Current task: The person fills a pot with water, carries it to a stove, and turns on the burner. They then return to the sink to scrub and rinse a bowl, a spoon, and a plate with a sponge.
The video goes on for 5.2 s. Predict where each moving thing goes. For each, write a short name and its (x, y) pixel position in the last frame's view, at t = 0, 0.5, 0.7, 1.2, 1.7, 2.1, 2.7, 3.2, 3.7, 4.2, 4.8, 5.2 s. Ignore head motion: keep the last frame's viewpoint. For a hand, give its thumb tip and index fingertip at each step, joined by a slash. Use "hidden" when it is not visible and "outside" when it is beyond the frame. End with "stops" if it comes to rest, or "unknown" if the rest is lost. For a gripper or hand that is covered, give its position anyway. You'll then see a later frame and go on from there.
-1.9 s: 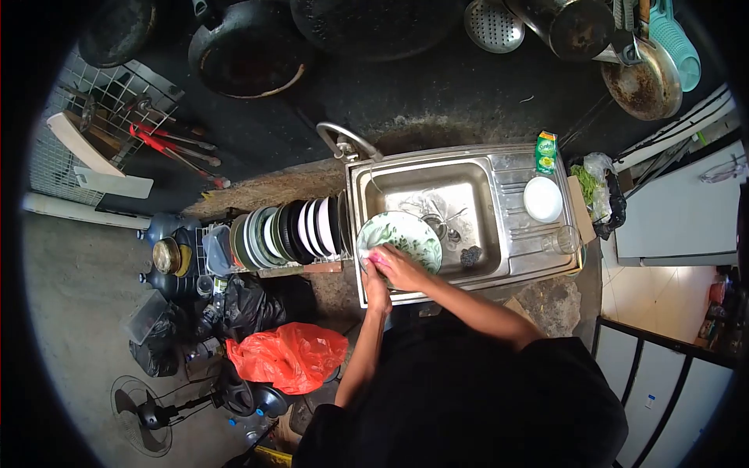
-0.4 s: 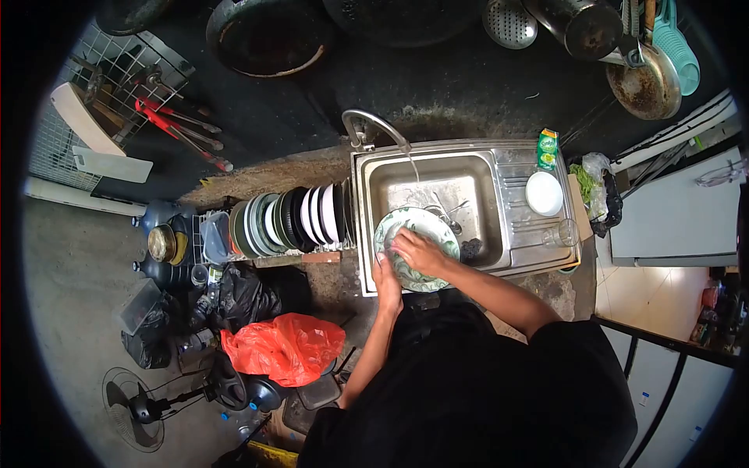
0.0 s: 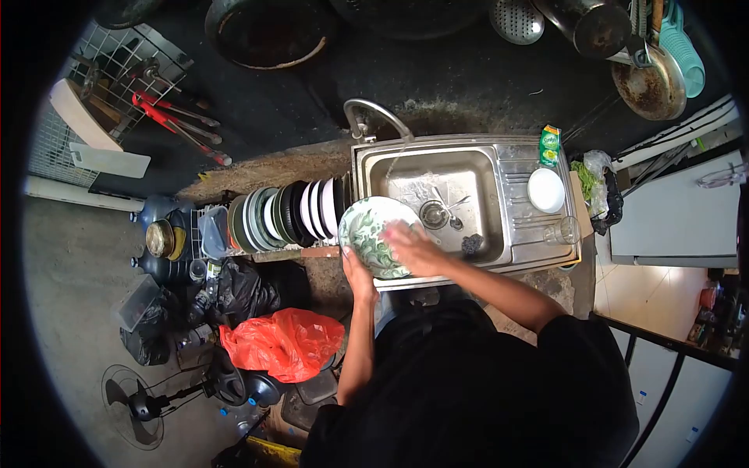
white plate with green leaf pattern: (380, 238) (388, 224) (390, 231) (393, 220) (396, 227) (387, 224) (404, 228) (437, 224) (448, 217) (434, 221) (453, 232) (429, 184)
pink sponge: (394, 230) (367, 214) (391, 200) (364, 228) (376, 222) (384, 234) (400, 245) (482, 232) (408, 217) (454, 189) (489, 190) (551, 194)
left hand: (350, 245)/(358, 236) (347, 227)/(356, 221) (352, 234)/(360, 227) (349, 226)/(360, 218) (358, 231)/(365, 223) (353, 235)/(359, 226) (365, 230)/(372, 226) (395, 223)/(407, 218) (411, 208)/(418, 219) (401, 207)/(409, 224) (420, 212)/(431, 223) (429, 186)/(424, 183)
right hand: (391, 250)/(385, 226) (370, 238)/(364, 211) (382, 228)/(378, 202) (372, 238)/(359, 213) (383, 234)/(373, 212) (389, 242)/(381, 217) (407, 266)/(391, 249) (466, 218)/(462, 218) (418, 215)/(408, 205) (455, 192)/(451, 179) (488, 193)/(488, 183) (529, 192)/(536, 184)

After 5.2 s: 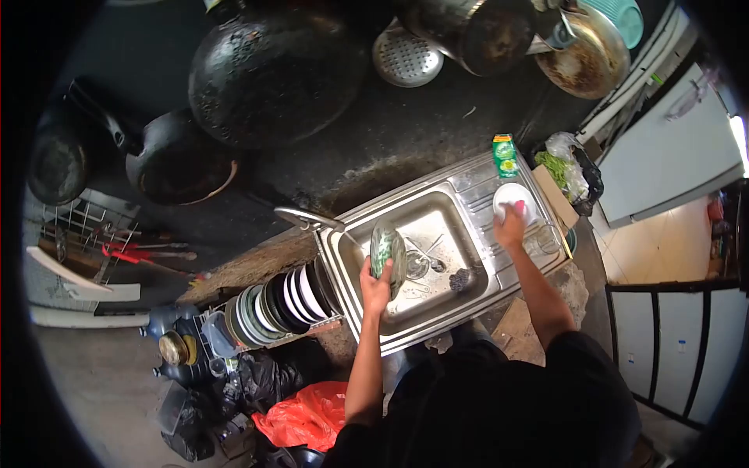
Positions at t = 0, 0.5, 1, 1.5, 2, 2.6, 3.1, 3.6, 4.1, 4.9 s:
white plate with green leaf pattern: (386, 256) (377, 240) (375, 238) (379, 253) (380, 262) (384, 253) (388, 246) (391, 252) (369, 248) (379, 272)
left hand: (386, 259)/(382, 255) (334, 242)/(349, 239) (327, 231)/(319, 228) (337, 260)/(350, 255) (344, 270)/(357, 267) (345, 251)/(356, 255) (378, 252)/(378, 264) (414, 293)/(408, 270) (392, 261)/(378, 238) (352, 283)/(360, 280)
right hand: (495, 217)/(500, 205) (412, 236)/(406, 234) (412, 234)/(407, 228) (409, 235)/(404, 233) (361, 254)/(356, 238) (416, 233)/(410, 234) (420, 237)/(420, 246) (426, 233)/(402, 237) (396, 249)/(389, 248) (379, 255)/(376, 230)

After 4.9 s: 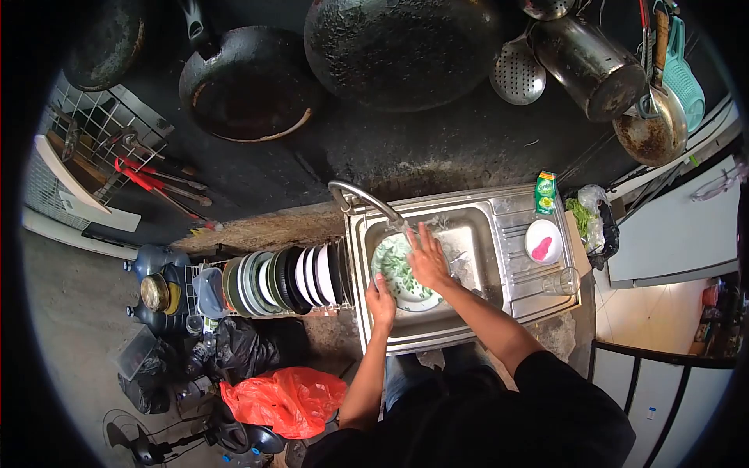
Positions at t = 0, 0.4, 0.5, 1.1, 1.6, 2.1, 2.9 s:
white plate with green leaf pattern: (408, 271) (415, 254) (423, 248) (429, 258) (414, 259) (418, 259) (430, 260)
left hand: (379, 275)/(385, 275) (393, 263)/(389, 258) (401, 254)/(397, 249) (413, 245)/(412, 239) (381, 261)/(390, 258) (375, 254)/(389, 257) (397, 258)/(390, 254)
right hand: (412, 255)/(416, 229) (432, 234)/(437, 222) (447, 238)/(449, 234) (440, 284)/(448, 257) (394, 267)/(391, 238) (452, 248)/(445, 245) (439, 260)/(434, 257)

